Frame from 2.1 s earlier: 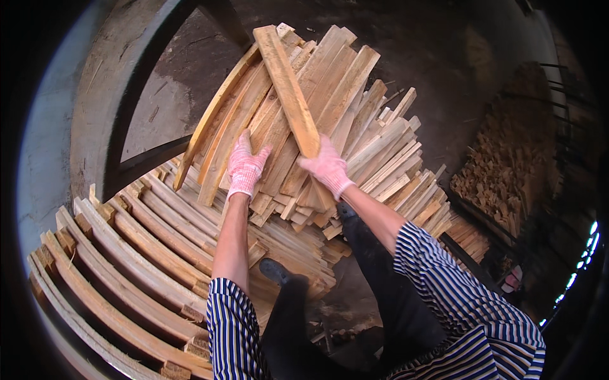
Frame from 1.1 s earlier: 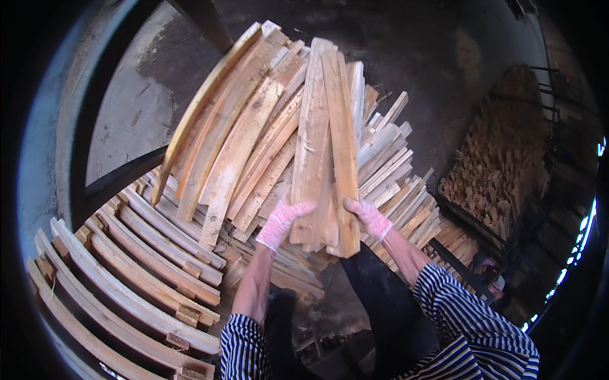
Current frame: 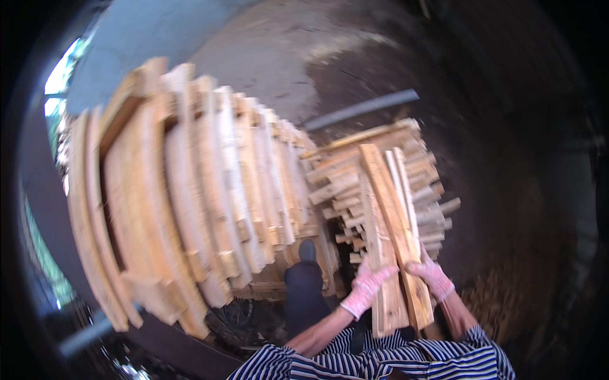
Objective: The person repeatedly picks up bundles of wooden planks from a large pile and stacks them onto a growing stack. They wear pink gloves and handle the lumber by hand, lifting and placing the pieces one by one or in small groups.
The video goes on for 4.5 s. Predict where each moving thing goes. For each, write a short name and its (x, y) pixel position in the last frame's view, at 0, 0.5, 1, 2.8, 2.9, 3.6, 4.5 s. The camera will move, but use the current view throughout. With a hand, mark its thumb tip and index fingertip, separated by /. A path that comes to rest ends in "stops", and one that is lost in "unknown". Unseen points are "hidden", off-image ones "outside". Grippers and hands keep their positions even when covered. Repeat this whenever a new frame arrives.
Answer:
bundle of wooden planks: (392, 237) (104, 211) (71, 252) (96, 195) (98, 206) (72, 244) hidden
curved wooden plank: hidden hidden hidden (57, 229) (57, 229) (68, 243) (67, 253)
left hand: (395, 267)/(385, 249) (175, 375)/(127, 340) (72, 272)/(75, 249) (88, 239)/(96, 237) (88, 239)/(97, 239) (80, 218)/(83, 213) (85, 212)/(87, 203)
right hand: (410, 268)/(414, 240) outside/(203, 158) (71, 286)/(52, 223) (84, 218)/(81, 182) (82, 220)/(77, 184) (81, 236)/(74, 209) (86, 207)/(83, 196)

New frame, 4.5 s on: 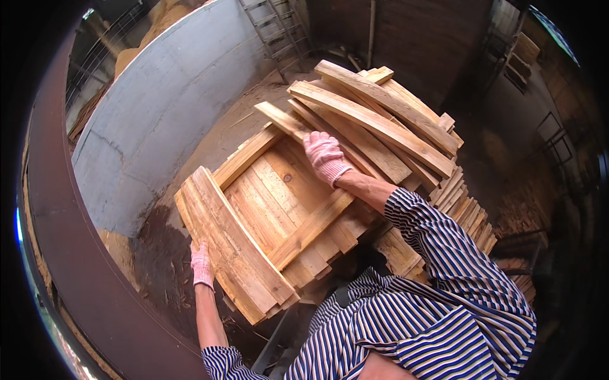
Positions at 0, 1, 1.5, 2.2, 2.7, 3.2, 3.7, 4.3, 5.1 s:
curved wooden plank: (319, 150) (244, 227) stops
curved wooden plank: hidden (328, 162) (309, 179) (255, 218) stops
curved wooden plank: hidden hidden hidden (342, 144) (323, 180) (263, 212) stops
curved wooden plank: hidden hidden hidden (357, 124) (357, 124) (331, 137) (268, 206) stops
curved wooden plank: hidden hidden hidden hidden hidden (359, 132) (359, 132) (288, 196) (276, 202)
curved wooden plank: hidden hidden hidden hidden hidden hidden (362, 132) (362, 132) (301, 165)
left hand: (201, 239)/(191, 239) (198, 241)/(190, 241) (195, 245)/(190, 245) (201, 238)/(192, 239) (194, 245)/(187, 244) (194, 247)/(185, 246) (197, 244)/(188, 244) (202, 237)/(195, 237) (193, 249)/(188, 247)
right hand: (307, 151)/(303, 141) (262, 168)/(272, 145) (286, 171)/(278, 152) (327, 133)/(328, 124) (307, 175)/(299, 156) (314, 130)/(308, 118) (254, 188)/(255, 165) (267, 199)/(275, 172) (302, 151)/(304, 151)

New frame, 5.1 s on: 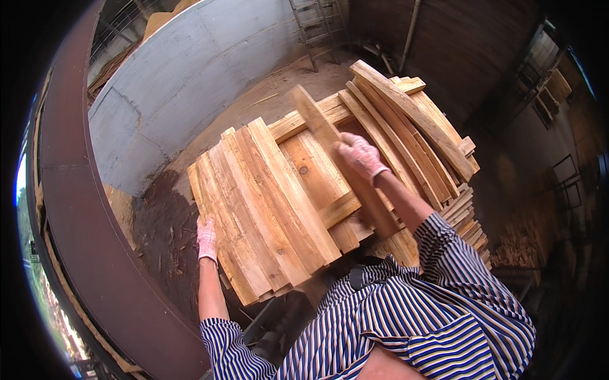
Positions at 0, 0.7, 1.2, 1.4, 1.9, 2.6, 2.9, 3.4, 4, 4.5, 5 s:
curved wooden plank: (344, 160) (413, 148) (407, 150) (407, 150) (407, 150) (407, 150) (407, 150) (407, 150) (410, 146) (411, 143) (404, 142)
curved wooden plank: hidden (426, 144) (396, 126) (430, 122) (354, 159) (329, 173) stops
curved wooden plank: hidden hidden hidden hidden (435, 120) (431, 120) (451, 123) (433, 139) (389, 142) (338, 167) (338, 167)
curved wooden plank: hidden hidden hidden hidden hidden hidden hidden hidden (434, 120) (434, 120) (417, 131)
right hand: (345, 144)/(348, 144) (383, 140)/(385, 132) (385, 109)/(399, 114) (420, 119)/(421, 96) (332, 154)/(334, 132) (420, 109)/(424, 98) (432, 109)/(437, 101) (414, 137)/(415, 114) (371, 143)/(370, 120) (380, 145)/(384, 115) (404, 136)/(407, 109)

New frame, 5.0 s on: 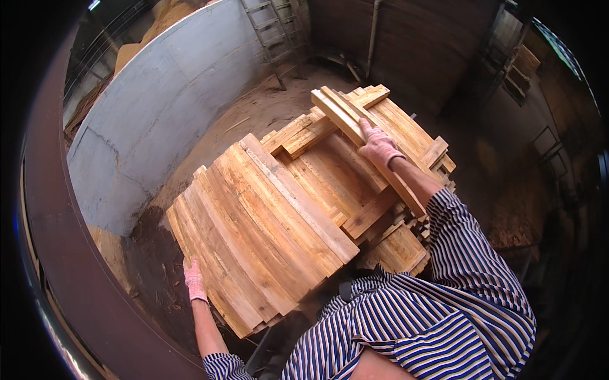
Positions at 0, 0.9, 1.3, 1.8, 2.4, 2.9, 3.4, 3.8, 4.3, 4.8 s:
curved wooden plank: (366, 157) (317, 182) (321, 175) (322, 177) (312, 194) (312, 194) (312, 194) (312, 194) (312, 194) hidden
curved wooden plank: (376, 147) (334, 146) (362, 142) (362, 142) (362, 142) (323, 177) (327, 183) (322, 182) (321, 185) hidden
curved wooden plank: (395, 141) (395, 141) (395, 141) (395, 141) (395, 141) (395, 141) (393, 142) (395, 138) (377, 145) (347, 182)
left hand: (197, 256)/(189, 252) (202, 253)/(198, 250) (195, 252)/(198, 242) (201, 237)/(211, 233) (196, 241)/(196, 242) (296, 171)/(277, 152) (302, 162)/(289, 147) (297, 162)/(287, 148) (297, 163)/(287, 149) (305, 165)/(302, 150)
right hand: (366, 150)/(365, 122) (337, 156)/(334, 130) (325, 175)/(322, 165) (324, 174)/(328, 169) (330, 162)/(339, 149) (323, 175)/(327, 175) (377, 139)/(374, 129) (313, 169)/(316, 159) (354, 142)/(359, 136) (337, 172)/(340, 159)

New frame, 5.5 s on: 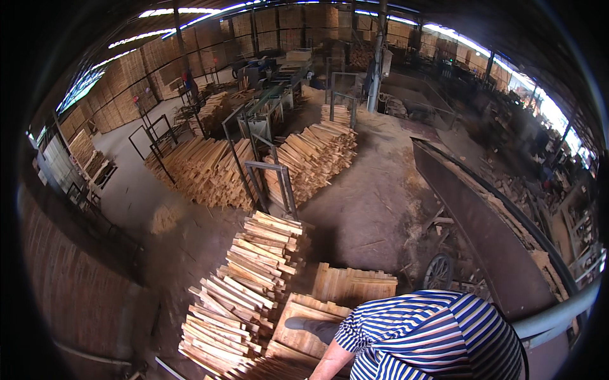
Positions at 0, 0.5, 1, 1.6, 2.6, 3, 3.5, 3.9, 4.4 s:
pale wooden plank: hidden hidden hidden hidden hidden (216, 344) (219, 351) (220, 332) (217, 327)
left hand: (282, 320)/(274, 312) (248, 260)/(246, 255) (244, 245)/(244, 241) (233, 248)/(234, 246) (247, 302)/(253, 300) (263, 331)/(269, 332) (251, 354)/(248, 368) (252, 328)/(253, 337) (238, 364)/(251, 365)
right hand: (280, 348)/(271, 336) (261, 295)/(262, 286) (259, 292)/(262, 285) (246, 317)/(247, 309) (303, 320)/(306, 319) (273, 312)/(274, 310) (253, 312)/(250, 309) (248, 329)/(243, 322) (230, 332)/(226, 320)

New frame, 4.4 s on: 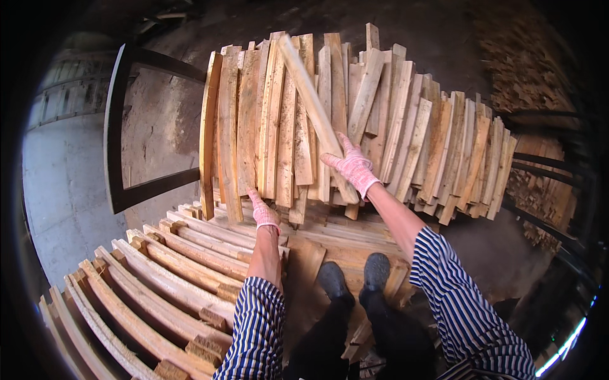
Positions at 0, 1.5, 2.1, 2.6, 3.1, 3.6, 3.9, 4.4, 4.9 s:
bundle of wooden planks: hidden (354, 202) (399, 259) hidden hidden hidden hidden hidden hidden
left hand: (248, 185)/(260, 193) (312, 218)/(342, 219) (344, 341)/(353, 325) unknown
right hand: (318, 158)/(344, 131) (373, 225)/(371, 218) (414, 368)/(406, 335) unknown

